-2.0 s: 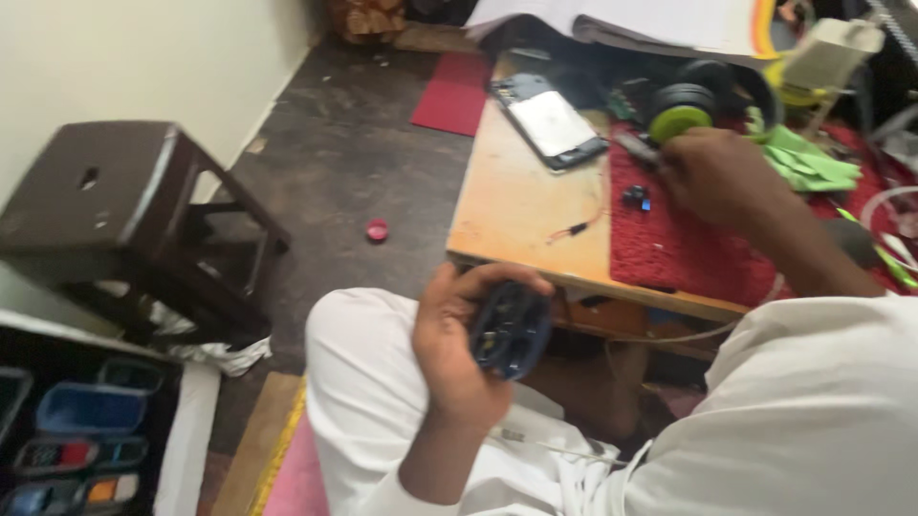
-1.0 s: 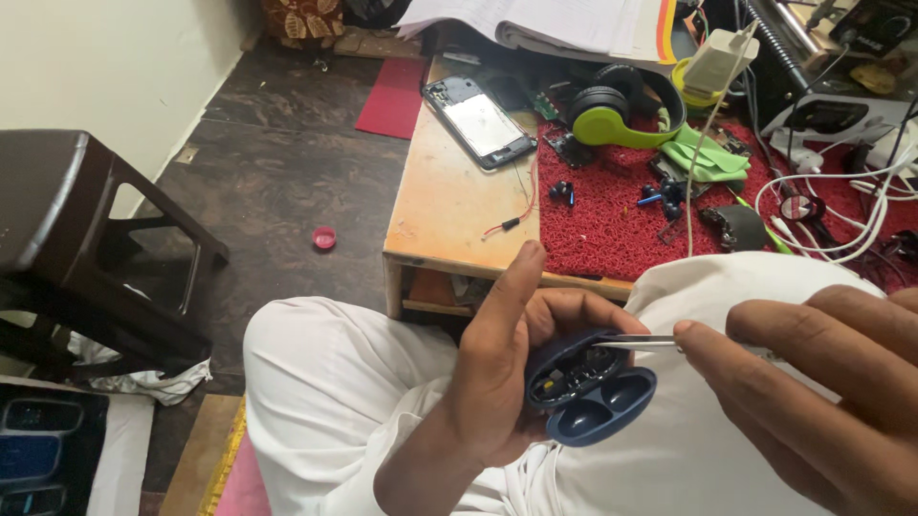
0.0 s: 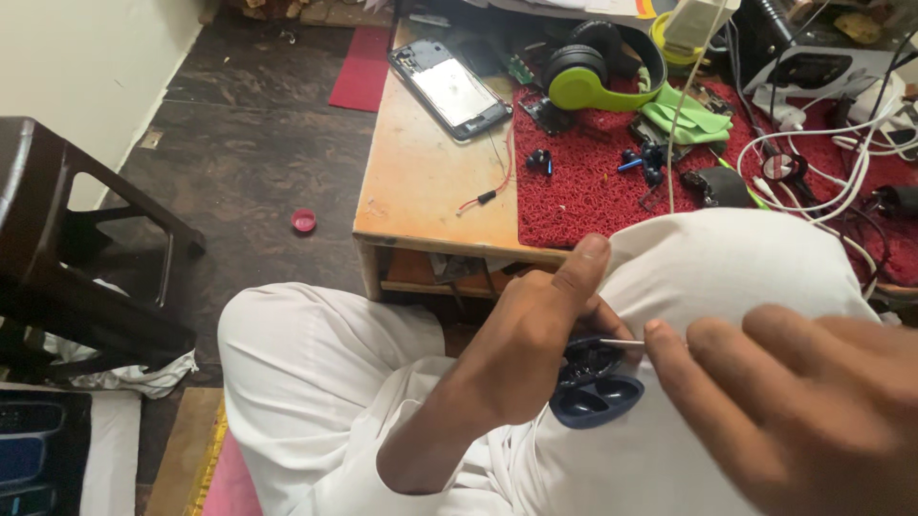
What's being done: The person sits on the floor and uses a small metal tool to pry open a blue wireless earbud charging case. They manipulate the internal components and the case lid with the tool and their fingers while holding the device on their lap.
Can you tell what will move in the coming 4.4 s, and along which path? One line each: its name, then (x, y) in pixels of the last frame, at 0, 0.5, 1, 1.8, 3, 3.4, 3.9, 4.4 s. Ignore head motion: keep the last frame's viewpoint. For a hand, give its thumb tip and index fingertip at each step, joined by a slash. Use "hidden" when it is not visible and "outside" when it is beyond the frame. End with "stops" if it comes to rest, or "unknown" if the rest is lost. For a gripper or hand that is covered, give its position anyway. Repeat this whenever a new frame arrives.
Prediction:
blue earbud charging case: (592, 381) (614, 379) (619, 381) (634, 388) (638, 407) (639, 404) (686, 385) (629, 241)
metal tweezers: (635, 343) (646, 327) (650, 326) (666, 345) (687, 375) (695, 370) hidden hidden
left hand: (588, 242)/(623, 357) (623, 263)/(643, 358) (622, 270)/(652, 355) (621, 258)/(652, 357) (647, 270)/(654, 382) (653, 270)/(657, 380) (722, 282)/(683, 330) (717, 235)/(689, 229)
right hand: (727, 402)/(664, 326) (680, 355)/(681, 321) (669, 353)/(673, 324) (691, 384)/(693, 334) (728, 428)/(705, 362) (727, 422)/(713, 361) (763, 379)/(732, 313) (698, 298)/(692, 261)

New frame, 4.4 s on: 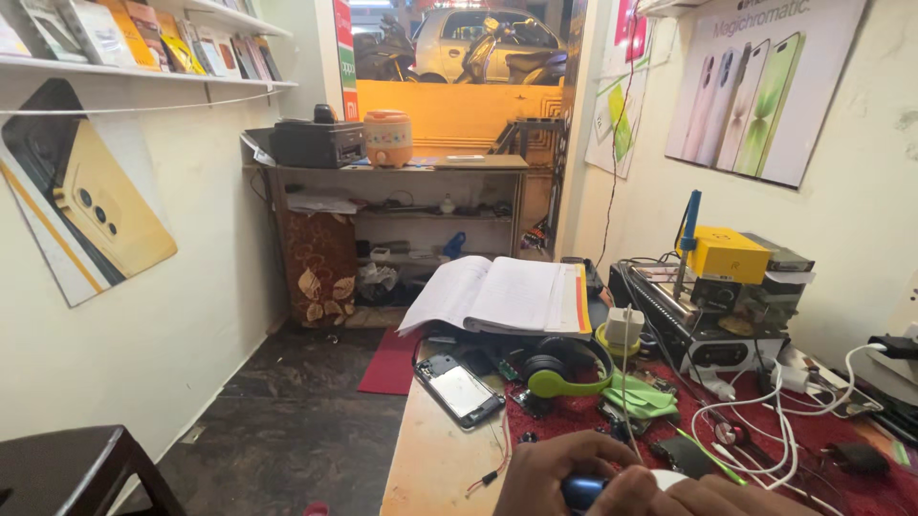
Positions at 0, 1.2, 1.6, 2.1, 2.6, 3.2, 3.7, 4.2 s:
blue earbud charging case: (582, 492) outside outside outside outside outside stops
left hand: (637, 483)/(626, 477) outside/(575, 489) outside outside outside outside outside outside
right hand: outside/(657, 505) outside outside outside outside outside outside outside

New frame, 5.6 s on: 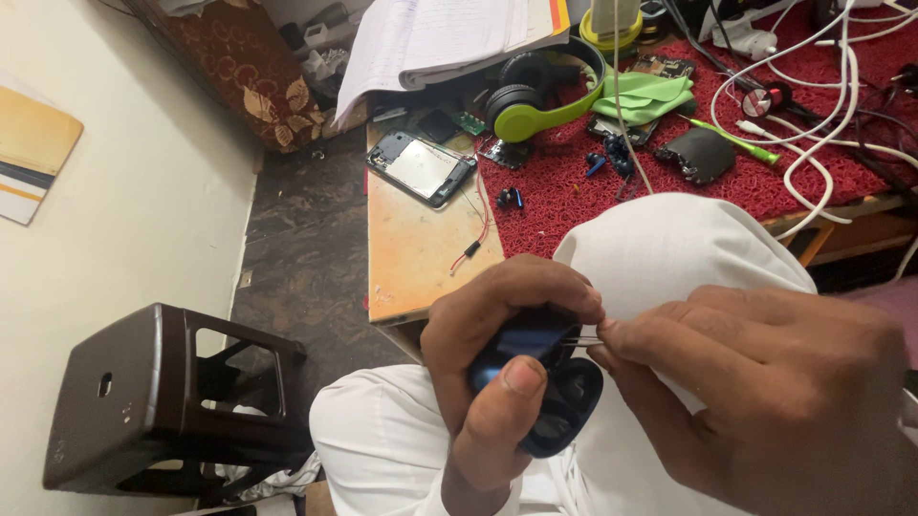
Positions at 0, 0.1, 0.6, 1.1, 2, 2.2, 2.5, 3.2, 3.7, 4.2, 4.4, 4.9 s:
blue earbud charging case: (545, 376) (548, 375) (550, 377) (521, 386) (526, 396) (508, 384) (508, 379) (517, 364) (546, 371) (553, 382) (542, 389) (560, 410)
metal tweezers: (591, 340) (593, 339) (600, 343) (611, 348) (597, 348) (583, 353) (591, 348) (586, 321) (584, 329) (579, 345) (564, 350) (579, 361)
left hand: (541, 366)/(579, 300) (539, 367)/(580, 301) (540, 367)/(585, 303) (473, 366)/(553, 302) (496, 374)/(555, 302) (446, 339)/(543, 297) (444, 326)/(542, 299) (428, 281)/(540, 278) (493, 289)/(565, 276) (518, 310)/(580, 284) (513, 319)/(579, 296) (541, 338)/(600, 332)
right hand: (610, 358)/(626, 343) (608, 355)/(624, 341) (619, 362)/(635, 344) (626, 362)/(642, 339) (616, 357)/(633, 337) (603, 360)/(617, 338) (603, 366)/(615, 333) (616, 336)/(615, 308) (614, 357)/(606, 317) (615, 380)/(611, 333) (615, 385)/(605, 347) (612, 385)/(617, 365)

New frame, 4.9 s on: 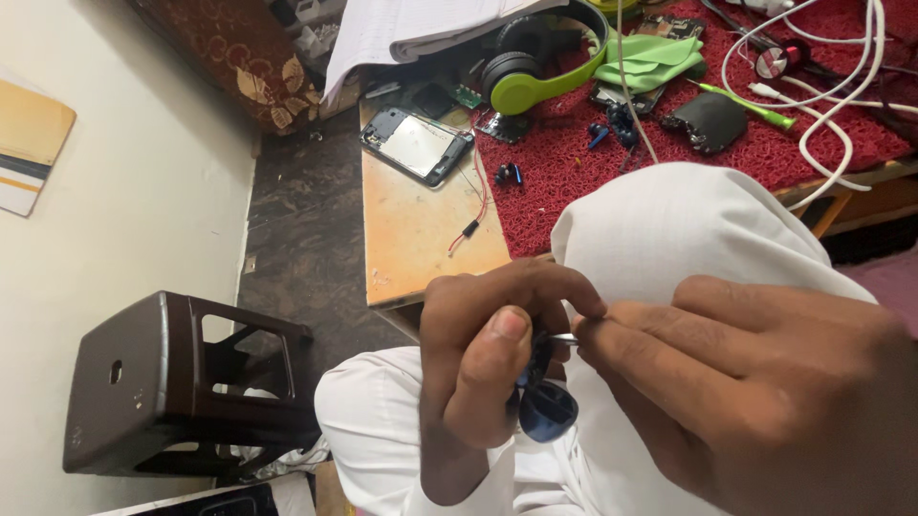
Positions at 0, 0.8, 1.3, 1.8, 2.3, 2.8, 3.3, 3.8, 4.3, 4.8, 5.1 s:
blue earbud charging case: (544, 390) (540, 387) (548, 393) (551, 393) (564, 387) (559, 368) (527, 378) (532, 382) (530, 364) (523, 364) (541, 364)
metal tweezers: (567, 338) hidden hidden hidden hidden hidden (555, 393) (606, 393) (588, 309) (575, 307) (578, 316)
left hand: (520, 317)/(587, 308) (527, 281)/(590, 292) (533, 306)/(601, 303) (554, 306)/(625, 321) (583, 302)/(647, 320) (582, 281)/(642, 326) (554, 291)/(620, 334) (568, 299)/(624, 357) (532, 261)/(584, 347) (524, 260)/(582, 332) (554, 268)/(579, 339)
right hand: (601, 362)/(606, 342) (616, 368)/(586, 332) (615, 371)/(590, 343) (644, 382)/(617, 352) (632, 375)/(607, 352) (620, 385)/(590, 358) (600, 388)/(578, 373) (678, 412)/(625, 380) (662, 342)/(609, 306) (685, 370)/(606, 303) (710, 377)/(600, 306)

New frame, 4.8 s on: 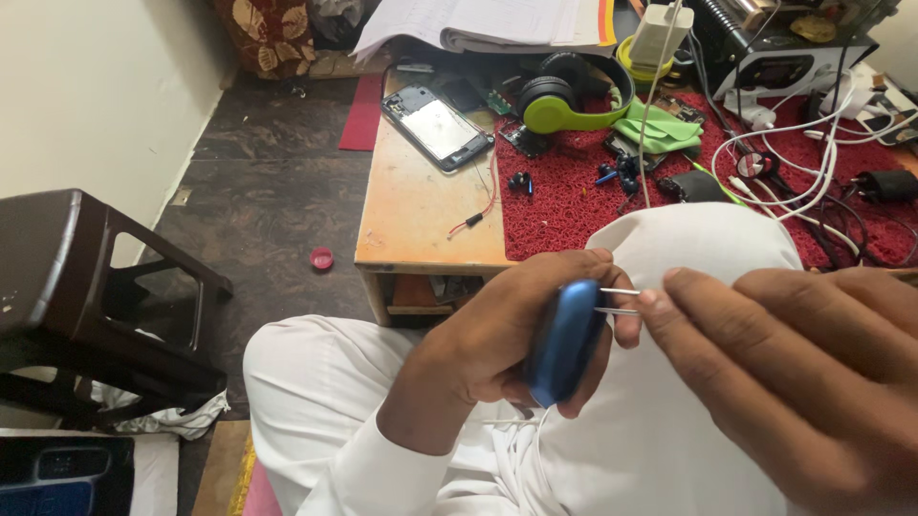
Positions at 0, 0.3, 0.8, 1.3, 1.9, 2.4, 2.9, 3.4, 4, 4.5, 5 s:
blue earbud charging case: (564, 341) (569, 349) (569, 335) (587, 335) (598, 332) (604, 329) (606, 331) (606, 330) (607, 350) (587, 350) (581, 353)
metal tweezers: (627, 301) (625, 310) (654, 312) (642, 301) (667, 294) (669, 287) (668, 284) (657, 284) (660, 293) (648, 296) (647, 302)
left hand: (595, 249)/(630, 323) (608, 266)/(611, 334) (617, 262)/(612, 335) (621, 256)/(624, 342) (627, 250)/(635, 336) (626, 246)/(643, 332) (632, 249)/(636, 331) (620, 243)/(630, 314) (631, 253)/(633, 324) (633, 260)/(620, 344) (634, 270)/(620, 349)
right hand: (709, 375)/(665, 300) (725, 386)/(659, 302) (735, 386)/(680, 317) (746, 370)/(676, 287) (726, 360)/(690, 279) (694, 316)/(687, 280) (689, 312)/(702, 292) (704, 316)/(701, 312) (686, 324)/(679, 291) (723, 310)/(727, 308) (687, 304)/(712, 301)

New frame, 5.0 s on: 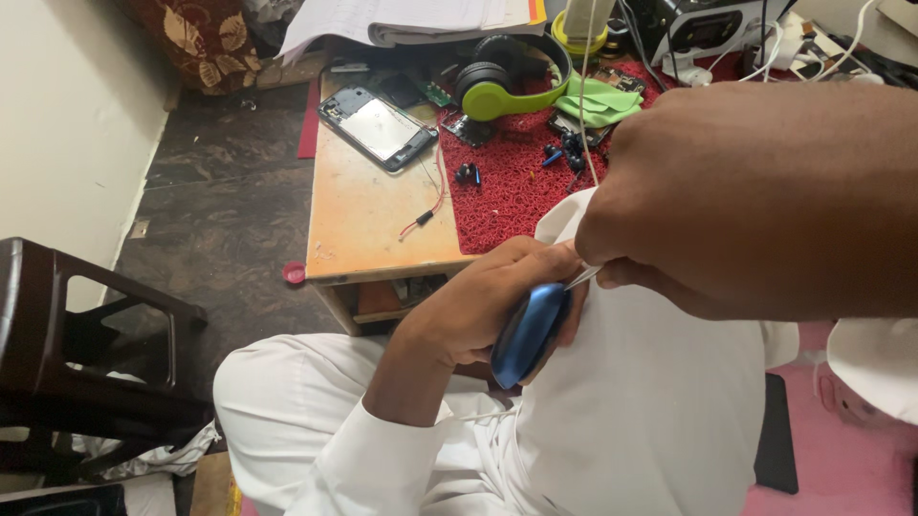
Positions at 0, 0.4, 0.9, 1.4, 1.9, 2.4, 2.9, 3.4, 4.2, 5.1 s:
blue earbud charging case: (529, 334) (529, 336) (530, 349) (546, 319) (564, 324) (558, 337) (550, 347) (556, 368) (546, 369) (570, 333)
metal tweezers: (585, 275) (585, 274) (593, 292) (614, 271) (622, 271) (607, 279) (608, 282) (623, 304) (622, 302) (666, 270)
left hand: (570, 245)/(567, 324) (572, 243)/(565, 325) (586, 256)/(582, 331) (582, 226)/(590, 310) (582, 221)/(601, 315) (591, 235)/(588, 330) (596, 246)/(591, 338) (612, 272)/(599, 360) (600, 278)/(604, 333) (603, 239)/(611, 330)
right hand: (621, 272)/(646, 266) (620, 273)/(644, 271) (631, 289)/(629, 285) (628, 298)/(635, 263) (630, 296)/(646, 278) (692, 304)/(637, 279) (650, 284)/(676, 282) (668, 305)/(676, 305) (655, 326)/(656, 318) (671, 303)/(671, 265)

